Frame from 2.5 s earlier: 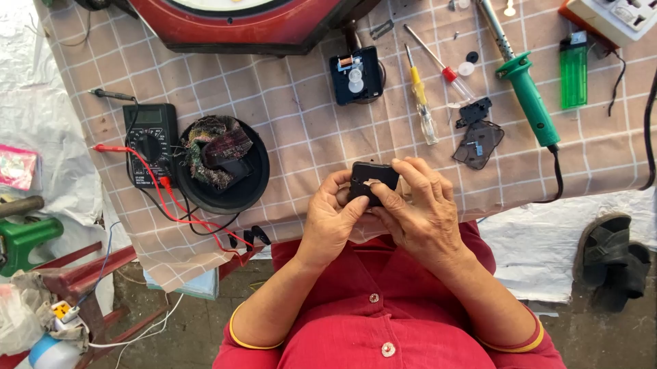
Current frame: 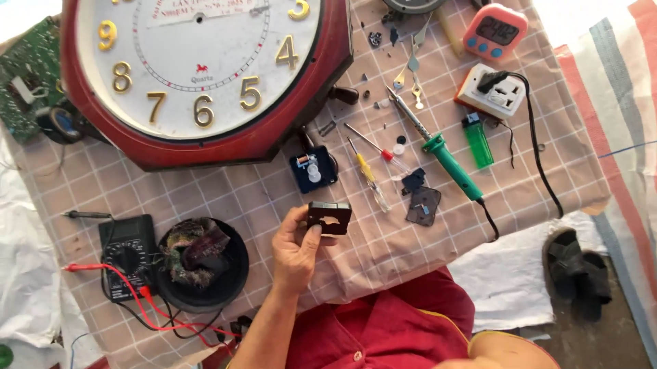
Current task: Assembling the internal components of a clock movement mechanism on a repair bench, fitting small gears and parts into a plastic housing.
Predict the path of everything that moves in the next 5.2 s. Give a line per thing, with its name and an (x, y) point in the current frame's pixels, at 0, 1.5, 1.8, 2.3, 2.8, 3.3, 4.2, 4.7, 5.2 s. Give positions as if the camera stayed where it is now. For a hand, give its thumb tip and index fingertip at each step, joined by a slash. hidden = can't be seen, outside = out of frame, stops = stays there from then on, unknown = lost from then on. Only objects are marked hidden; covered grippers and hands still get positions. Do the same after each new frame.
black square clock movement housing: (328, 217) (349, 250) (352, 256) (350, 257) (351, 259) (350, 259) (323, 254) (370, 265) (366, 264)
small black notched plastic plate: (413, 180) hidden hidden (365, 258) (355, 266) (359, 262) (366, 227) (355, 223) (355, 223)
left hand: (317, 227)/(318, 208) (339, 262)/(336, 238) (347, 263)/(342, 241) (340, 266)/(337, 243) (345, 270)/(340, 246) (345, 272)/(340, 248) (318, 271)/(309, 255) (361, 283)/(368, 278) (357, 296)/(339, 256)
right hand: (468, 355)/(460, 338) (430, 200)/(417, 198) (368, 262)/(350, 254) (368, 270)/(358, 253) (370, 264)/(359, 255) (360, 269)/(352, 255) (378, 234)/(375, 228) (384, 264)/(365, 236) (379, 263)/(367, 237)

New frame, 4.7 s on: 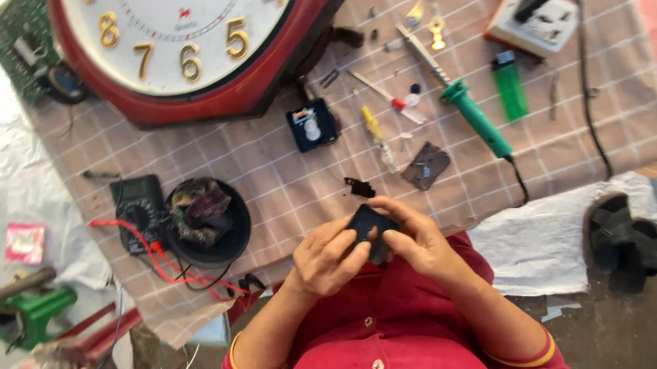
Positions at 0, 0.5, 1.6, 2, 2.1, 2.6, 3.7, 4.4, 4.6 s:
black square clock movement housing: (372, 232) (370, 230) (350, 192) (350, 192) (351, 189) (346, 207) (328, 212) (334, 207) (335, 205)
smoky translucent plastic cover: (426, 166) (426, 166) (426, 166) (426, 166) (426, 166) (426, 166) (427, 169) (439, 164) (439, 164)
small white plastic gear: (412, 99) (412, 99) (423, 108) (428, 112) hidden hidden hidden hidden hidden
left hand: (360, 250)/(368, 245) (355, 264)/(336, 222) (331, 192)/(339, 167) (330, 192)/(339, 167) (331, 192)/(338, 167) (333, 216)/(330, 189) (311, 226)/(305, 203) (317, 217)/(313, 195) (317, 218)/(313, 196)
right hand: (388, 231)/(370, 201) (384, 230)/(372, 201) (413, 103)/(410, 94) (421, 119)/(416, 110) (412, 147)/(411, 138) (372, 217)/(372, 205) (396, 192)/(389, 187) (401, 183)/(388, 178) (404, 184)/(393, 176)

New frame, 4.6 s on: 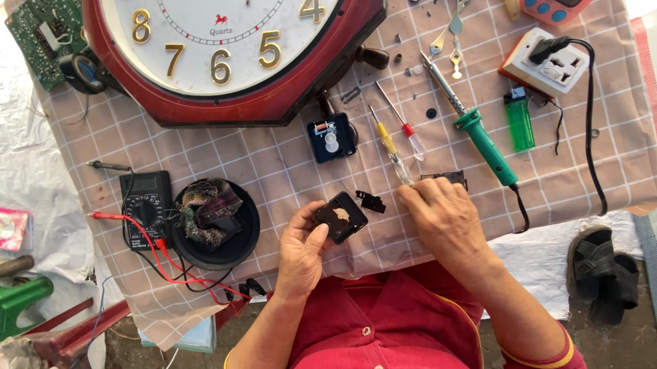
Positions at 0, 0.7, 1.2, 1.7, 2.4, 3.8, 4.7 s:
black square clock movement housing: (341, 216) (338, 228) (337, 233) (344, 235) (345, 238) (356, 243) (361, 214)
small white plastic gear: hidden (346, 242) (340, 245) hidden hidden (357, 248) (362, 217)
left hand: (323, 227)/(320, 205) (324, 238)/(321, 213) (325, 242)/(323, 218) (335, 248)/(331, 223) (339, 255)/(334, 231) (342, 255)/(341, 234) (357, 222)/(348, 193)
right hand: (410, 201)/(400, 193) (347, 245)/(343, 233) (342, 250)/(338, 231) (344, 246)/(348, 243) (346, 245)/(356, 246) (362, 248)/(359, 213) (364, 217)/(355, 183)

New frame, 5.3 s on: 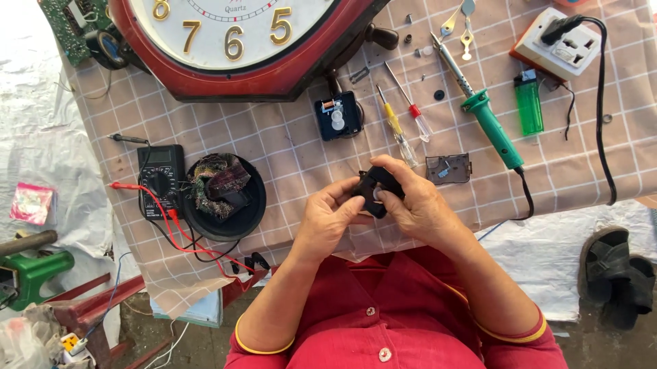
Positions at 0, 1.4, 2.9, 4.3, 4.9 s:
black square clock movement housing: (378, 192) (357, 206) (364, 184) (348, 187) (353, 191)
small white plastic gear: (378, 192) (355, 209) (363, 190) (350, 194) (354, 196)
left hand: (361, 199)/(363, 177) (347, 201)/(347, 185) (350, 186)/(361, 176) (341, 200)/(346, 184) (350, 204)/(353, 188)
right hand: (381, 193)/(374, 159) (360, 210)/(364, 193) (369, 195)/(366, 184) (360, 205)/(355, 197) (359, 199)/(357, 194)

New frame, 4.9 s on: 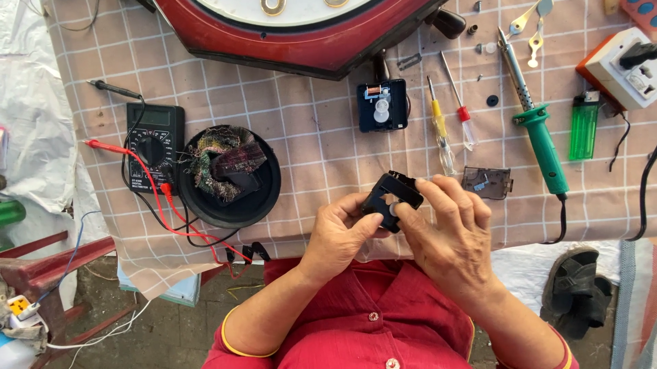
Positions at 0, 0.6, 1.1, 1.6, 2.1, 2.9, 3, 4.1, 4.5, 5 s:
black square clock movement housing: (391, 202) (398, 210) (392, 207) (413, 198) (413, 191) (416, 184) (417, 184) (411, 195) (398, 185) (407, 160)
small white plastic gear: (394, 209) (395, 214) (395, 217) (415, 209) (417, 202) (419, 191) (421, 192) hidden hidden hidden
left hand: (384, 215)/(386, 196) (393, 226)/(398, 208) (380, 219)/(388, 200) (405, 214)/(406, 193) (411, 201)/(404, 187) (395, 186)/(408, 175) (392, 187)/(410, 175) (391, 206)/(403, 183) (376, 192)/(390, 170) (387, 172)/(383, 146)
right hand: (401, 214)/(398, 207) (395, 221)/(393, 223) (431, 234)/(423, 226) (438, 221)/(430, 208) (438, 211)/(437, 192) (427, 209)/(426, 195) (428, 208)/(427, 193) (411, 205)/(416, 203) (450, 179)/(449, 176) (451, 169)/(449, 169)

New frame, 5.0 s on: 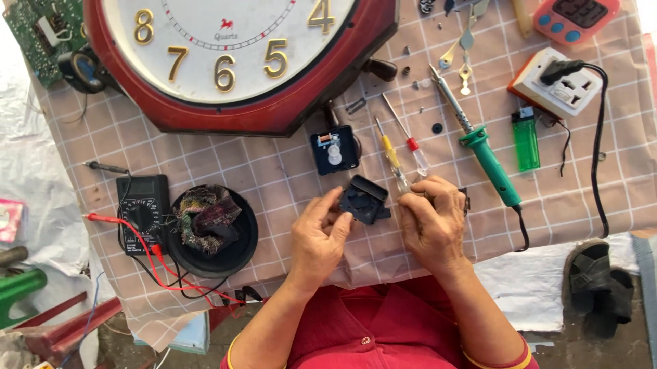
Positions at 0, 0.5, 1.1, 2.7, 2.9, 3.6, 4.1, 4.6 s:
black square clock movement housing: (362, 199) (356, 200) (326, 222) (360, 227) (358, 230) (354, 220) (354, 217) (358, 225)
small black notched plastic plate: (382, 213) (382, 213) (361, 204) (435, 173) stops
green soldering iron: (474, 139) (474, 139) (474, 139) (483, 140) (483, 146) (526, 151) stops
flat black plastic fragment: (359, 203) (359, 203) (359, 203) (359, 203) (359, 203) (359, 203) (428, 147) (441, 146)
left hand: (345, 212)/(339, 188) (343, 217)/(335, 187) (313, 227)/(318, 219) (347, 227)/(353, 218) (347, 230)/(353, 220) (339, 221)/(341, 204) (344, 225)/(347, 217) (344, 234)/(352, 227)
right hand: (402, 202)/(400, 202) (401, 208)/(402, 208) (360, 233)/(361, 208) (488, 191)/(499, 156) (487, 193)/(483, 158) (472, 167)/(464, 154) (448, 151)/(444, 139) (444, 163)/(449, 148)

